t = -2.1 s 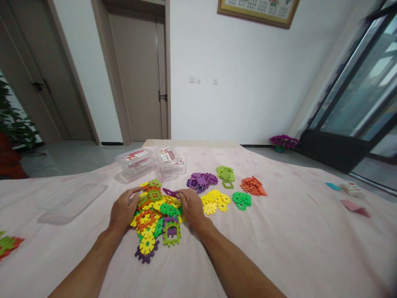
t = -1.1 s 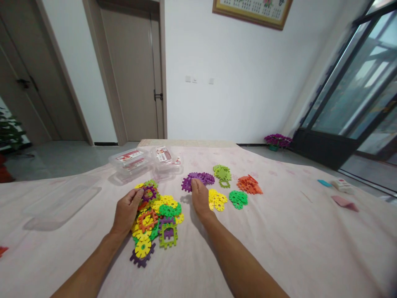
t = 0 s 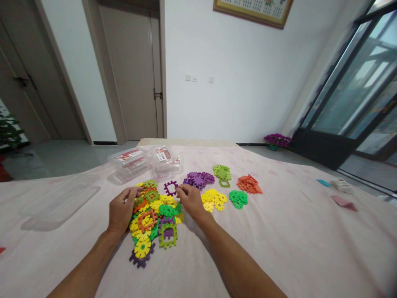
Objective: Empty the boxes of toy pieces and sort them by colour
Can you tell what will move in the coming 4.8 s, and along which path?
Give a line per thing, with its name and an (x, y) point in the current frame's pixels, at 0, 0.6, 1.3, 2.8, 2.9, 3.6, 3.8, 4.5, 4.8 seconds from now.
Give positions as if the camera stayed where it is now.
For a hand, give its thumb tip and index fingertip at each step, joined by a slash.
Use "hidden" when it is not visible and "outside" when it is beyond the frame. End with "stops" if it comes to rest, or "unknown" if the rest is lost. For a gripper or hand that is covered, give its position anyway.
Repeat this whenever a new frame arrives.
small purple square frame: (171, 188) (184, 188) stops
green snowflake disc: (171, 212) (171, 212) (171, 212) (237, 197) (237, 197) (237, 197) (237, 197) hidden hidden
green snowflake disc: (177, 209) (177, 209) (177, 209) (177, 209) (177, 209) (175, 208) (173, 206) (214, 188) (234, 197)
right hand: (177, 189)/(175, 195) (188, 185)/(186, 180) (170, 206)/(168, 202) unknown

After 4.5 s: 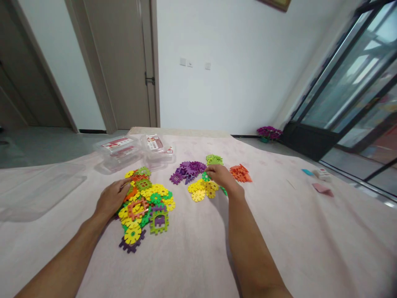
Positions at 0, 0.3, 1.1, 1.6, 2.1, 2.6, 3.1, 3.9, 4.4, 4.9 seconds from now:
green snowflake disc: (206, 176) (226, 185) (226, 185) hidden hidden hidden hidden hidden hidden hidden
lime square frame: (159, 222) (159, 222) (159, 219) (182, 181) (218, 171) stops
purple square frame: (159, 214) (159, 214) (159, 214) (159, 214) (159, 214) (159, 214) (157, 216) (187, 172) stops
green snowflake disc: (156, 199) (156, 199) (156, 199) (156, 199) (156, 199) (156, 199) (156, 199) (156, 199) (159, 198) (168, 191)
right hand: (209, 174)/(203, 174) (229, 179)/(225, 180) (166, 213)/(167, 211) (187, 180)/(187, 181) (221, 168)/(221, 166) (172, 188)/(171, 186) (159, 219)/(163, 207) (190, 173)/(190, 167) (158, 205)/(158, 193) (169, 187)/(168, 188)

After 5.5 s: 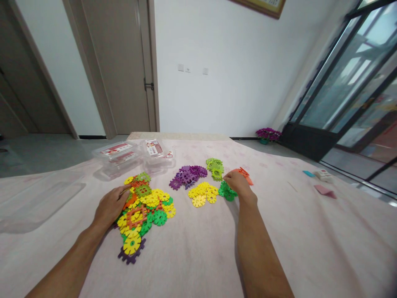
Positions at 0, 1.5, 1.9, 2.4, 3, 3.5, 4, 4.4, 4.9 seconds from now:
green snowflake disc: (158, 207) (165, 207) (210, 183) (222, 188) (222, 188) (222, 188) hidden hidden hidden
green snowflake disc: (168, 201) (168, 201) (168, 201) (168, 201) (170, 199) (173, 194) (224, 184) (224, 186) (224, 188)
right hand: (227, 180)/(225, 183) (165, 205)/(162, 205) (210, 180)/(207, 182) (216, 179)/(214, 180) (166, 204)/(170, 198) (175, 192)/(172, 191) (228, 177)/(225, 179) (204, 178)/(201, 177) (165, 209)/(164, 200)

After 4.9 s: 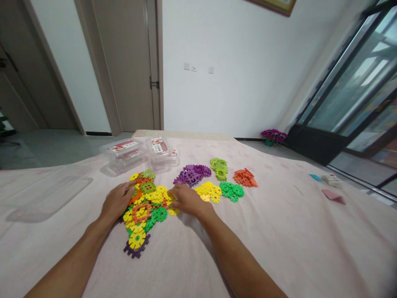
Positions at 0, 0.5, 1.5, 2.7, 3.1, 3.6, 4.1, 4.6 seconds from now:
yellow snowflake disc: (172, 204) (172, 203) (174, 200) (205, 187) (207, 188) (207, 188) hidden hidden
lime gear piece: (148, 188) (148, 188) (148, 188) (148, 188) (148, 188) (152, 191) (161, 186) (213, 161)
left hand: (134, 186)/(136, 182) (134, 186)/(136, 182) (134, 186)/(136, 183) (134, 186)/(136, 182) (142, 189)/(145, 182) (131, 182)/(139, 187) stops
right hand: (170, 207)/(169, 198) (169, 198)/(170, 200) (174, 202)/(173, 196) (206, 180)/(204, 182) (179, 192)/(175, 189) (162, 197)/(154, 194) (164, 188)/(162, 187) (218, 162)/(214, 161)

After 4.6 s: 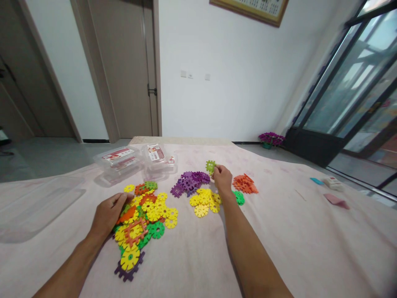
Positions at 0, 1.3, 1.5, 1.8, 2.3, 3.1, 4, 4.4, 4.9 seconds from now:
lime toothed piece: (151, 185) (151, 185) (151, 185) (146, 185) (147, 186) (147, 189) (215, 170) stops
left hand: (128, 194)/(132, 197) (126, 193)/(130, 188) (131, 197)/(137, 191) (135, 196)/(140, 192) (136, 197)/(139, 195) (137, 197)/(139, 196) (134, 195)/(138, 198) (132, 194)/(137, 198) (129, 193)/(135, 200)
right hand: (216, 168)/(212, 168) (173, 188)/(167, 183) (161, 191)/(156, 186) (157, 190)/(153, 189) (157, 190)/(155, 186) (156, 193)/(153, 191) (220, 172)/(221, 166) (195, 176)/(189, 172) (157, 223)/(149, 205)

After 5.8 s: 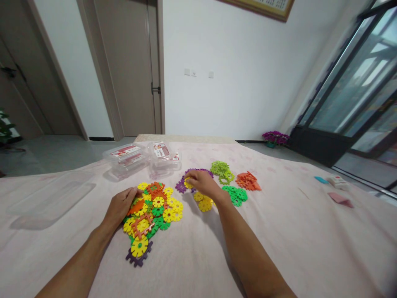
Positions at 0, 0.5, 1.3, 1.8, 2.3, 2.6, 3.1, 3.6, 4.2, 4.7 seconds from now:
yellow snowflake disc: (189, 183) (226, 192) (226, 192) (226, 192) (226, 192) (226, 192) (226, 192) (226, 192) hidden hidden
yellow snowflake disc: (177, 207) (177, 207) (174, 206) (177, 201) (218, 202) stops
orange square frame: (143, 225) (143, 225) (143, 225) (143, 225) (143, 225) (143, 225) (143, 225) (141, 217) (212, 167) (208, 169)
right hand: (189, 181)/(184, 181) (221, 180)/(218, 183) (177, 214)/(175, 200) (178, 209)/(180, 203) (227, 186)/(225, 180) (195, 190)/(192, 188) (149, 224)/(152, 208) (146, 223)/(147, 218) (213, 170)/(212, 171) (213, 169)/(214, 171)

